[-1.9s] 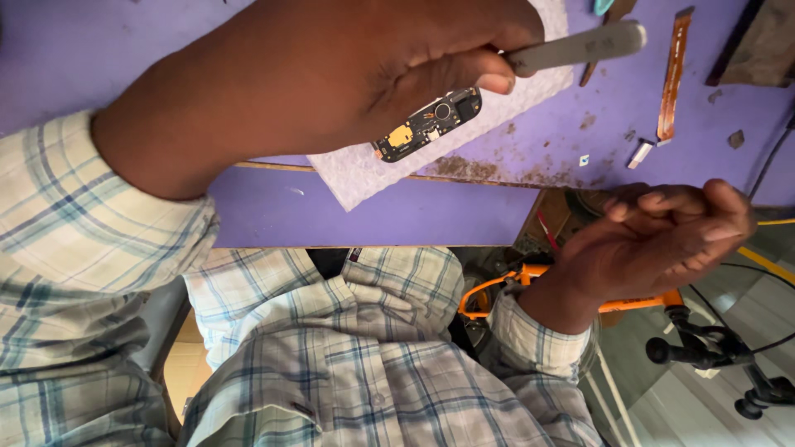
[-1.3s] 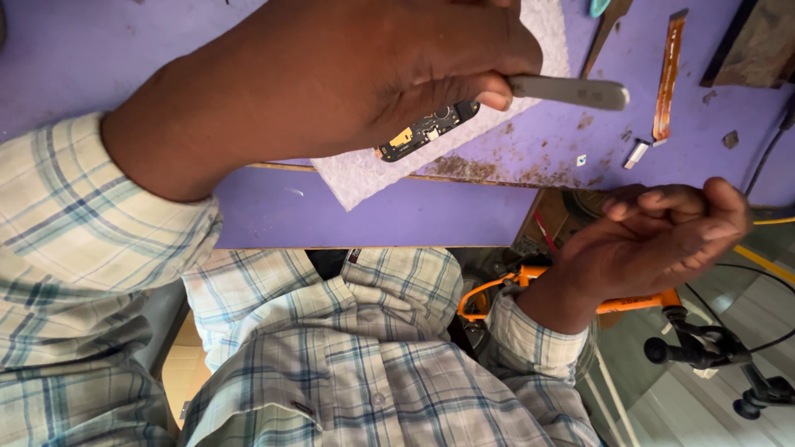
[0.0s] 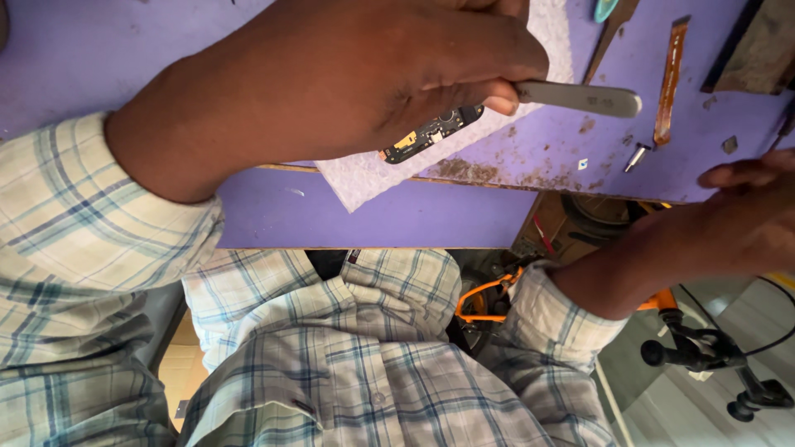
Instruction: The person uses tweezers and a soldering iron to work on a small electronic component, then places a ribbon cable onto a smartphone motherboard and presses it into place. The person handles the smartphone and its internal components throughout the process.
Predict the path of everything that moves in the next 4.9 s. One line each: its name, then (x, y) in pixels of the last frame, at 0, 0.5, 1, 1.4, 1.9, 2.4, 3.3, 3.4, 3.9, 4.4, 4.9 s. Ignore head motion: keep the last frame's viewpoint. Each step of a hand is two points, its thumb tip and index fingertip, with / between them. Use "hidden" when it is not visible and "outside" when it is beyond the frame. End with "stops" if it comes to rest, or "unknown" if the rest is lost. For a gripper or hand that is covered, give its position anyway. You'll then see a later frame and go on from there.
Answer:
steel tweezers: (534, 92) (530, 95) (524, 99) (521, 109) (519, 110) (518, 116) (512, 115) stops
yellow soldering iron: hidden hidden hidden hidden (763, 342) (614, 295) (601, 264) (599, 261) (601, 264) (609, 265) (608, 263)
left hand: (510, 117)/(532, 78) (499, 114)/(505, 85) (499, 113)/(505, 87) (497, 117)/(497, 96) (497, 116)/(490, 98) (470, 107)/(486, 98) (460, 113)/(461, 98) stops
right hand: outside/(753, 171) outside/(773, 159) outside/(788, 204) outside/(790, 247) (743, 351)/(778, 360) (667, 384)/(679, 317) (636, 356)/(666, 301) (636, 354)/(664, 296) (642, 351)/(666, 294) (648, 358)/(667, 294) (651, 353)/(666, 289)

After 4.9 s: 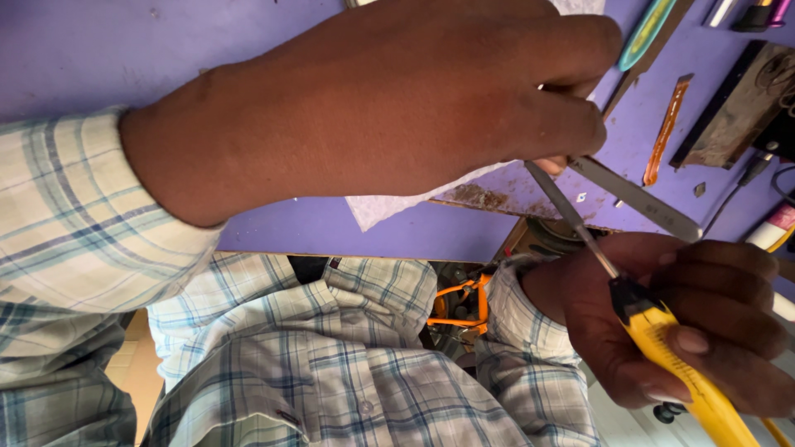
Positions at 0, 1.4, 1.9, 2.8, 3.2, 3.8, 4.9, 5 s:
yellow soldering iron: (636, 304) (631, 299) (630, 296) (618, 298) stops
right hand: (679, 396)/(687, 334) (672, 394)/(687, 335) (671, 392)/(687, 331) (653, 381)/(679, 332) (662, 385)/(684, 334) (658, 381)/(679, 330) (669, 389)/(688, 334) (666, 387)/(687, 333)

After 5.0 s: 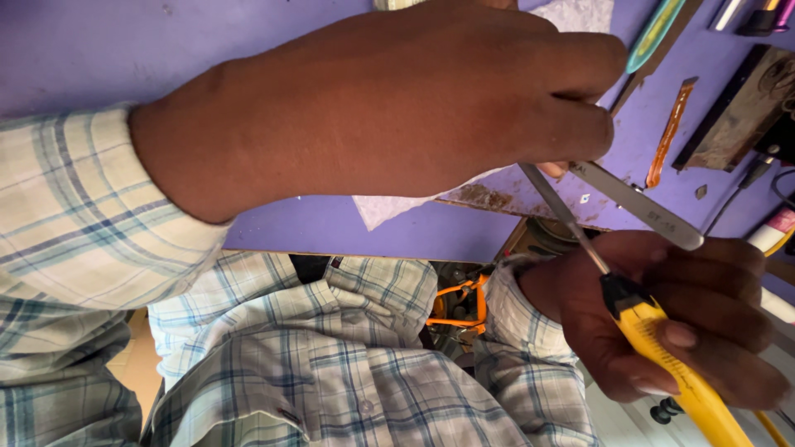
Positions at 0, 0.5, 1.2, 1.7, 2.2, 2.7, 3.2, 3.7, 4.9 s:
steel tweezers: (588, 171) (586, 171) (586, 173) (582, 172) (583, 172) (587, 171) (592, 165) (570, 164) (559, 172)
yellow soldering iron: (626, 299) (630, 300) (628, 298) (627, 299) (625, 296) (638, 315) (644, 329) stops
left hand: (542, 159)/(557, 142) (539, 161)/(559, 140) (541, 159)/(547, 140) (535, 156)/(551, 140) (539, 157)/(549, 140) (535, 156)/(557, 140) (545, 155)/(546, 136) (545, 176)/(539, 142) (515, 158)/(540, 150)
right hand: (669, 390)/(690, 336) (667, 388)/(686, 336) (668, 389)/(690, 336) (670, 393)/(687, 335) (668, 392)/(685, 334) (688, 388)/(689, 336) (694, 408)/(690, 354) (689, 405)/(677, 355) (694, 403)/(682, 355)

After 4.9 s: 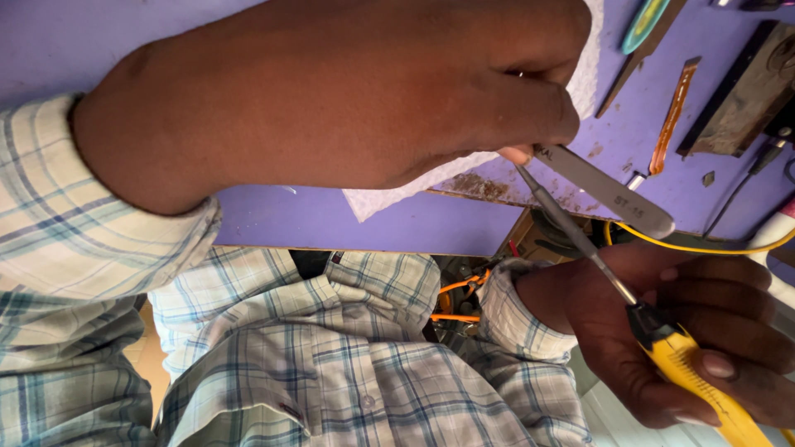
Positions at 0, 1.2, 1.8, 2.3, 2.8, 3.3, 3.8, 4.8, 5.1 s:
steel tweezers: (554, 156) (586, 126) (581, 146) (575, 154) (600, 141) (602, 138) (591, 152) stops
yellow soldering iron: (653, 328) (649, 324) (645, 324) (632, 324) (615, 338) (618, 338) (638, 346) (638, 334) (638, 335)
left hand: (506, 143)/(533, 133) (537, 132)/(527, 108) (522, 139)/(526, 116) (514, 145)/(534, 123) (524, 123)/(534, 108) (524, 126)/(521, 113) (514, 149)/(533, 117) (514, 122)/(525, 110) (511, 118)/(525, 105)
right hand: (710, 406)/(699, 354) (712, 400)/(714, 352) (700, 409)/(709, 355) (680, 409)/(695, 356) (651, 413)/(669, 368) (657, 416)/(674, 369) (689, 425)/(700, 377) stops

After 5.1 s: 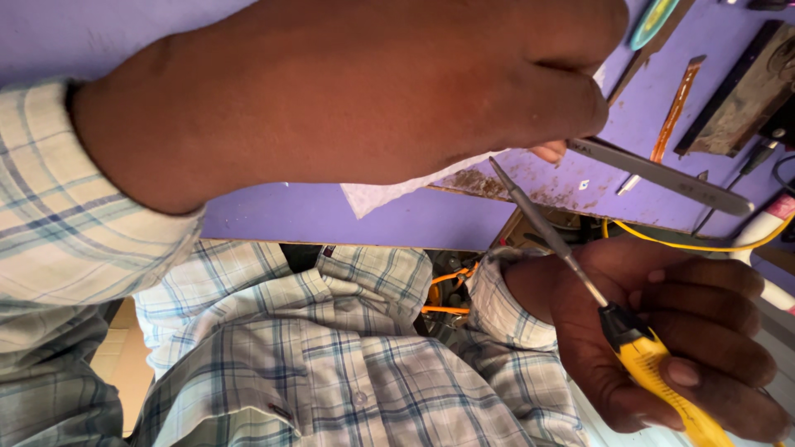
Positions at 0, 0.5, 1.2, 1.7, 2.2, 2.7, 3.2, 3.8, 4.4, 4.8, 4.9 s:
yellow soldering iron: (625, 332) (625, 331) (625, 331) (625, 329) (624, 328) (620, 315) (615, 305) (610, 296) stops
left hand: (513, 117)/(526, 105) (524, 127)/(533, 110) (521, 131)/(541, 121) (522, 131)/(522, 112) (519, 129)/(537, 115) (520, 129)/(531, 112) (521, 135)/(531, 112) (523, 135)/(535, 117) (527, 137)/(542, 118) (528, 138)/(554, 117) (529, 138)/(551, 120)
right hand: (669, 422)/(686, 368) (670, 420)/(685, 368) (671, 424)/(680, 361) (677, 425)/(685, 364) (665, 416)/(673, 357) (663, 410)/(677, 351) (655, 399)/(681, 344) (652, 390)/(676, 336) (654, 392)/(676, 339) (646, 393)/(669, 340) (648, 394)/(674, 342)

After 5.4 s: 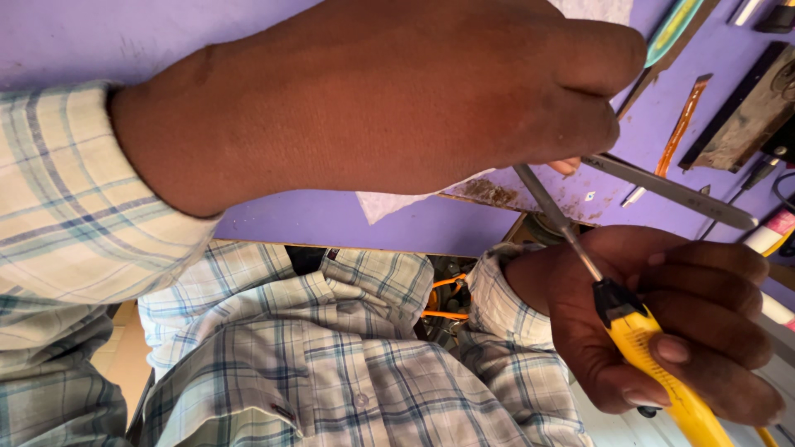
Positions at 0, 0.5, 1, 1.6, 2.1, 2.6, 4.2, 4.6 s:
steel tweezers: (607, 164) (606, 165) (603, 164) (607, 170) (606, 170) (602, 172) outside hidden
yellow soldering iron: (619, 307) (625, 310) (618, 305) (621, 311) (630, 316) (633, 323) (789, 316) outside
left hand: (542, 142)/(568, 129) (540, 147)/(561, 130) (541, 147)/(559, 130) (542, 149)/(552, 130) (540, 154)/(547, 135) (538, 154)/(555, 132) outside outside
right hand: (659, 396)/(682, 346) (665, 400)/(686, 351) (654, 395)/(680, 345) (659, 402)/(681, 348) (666, 404)/(687, 355) (676, 412)/(688, 360) outside outside

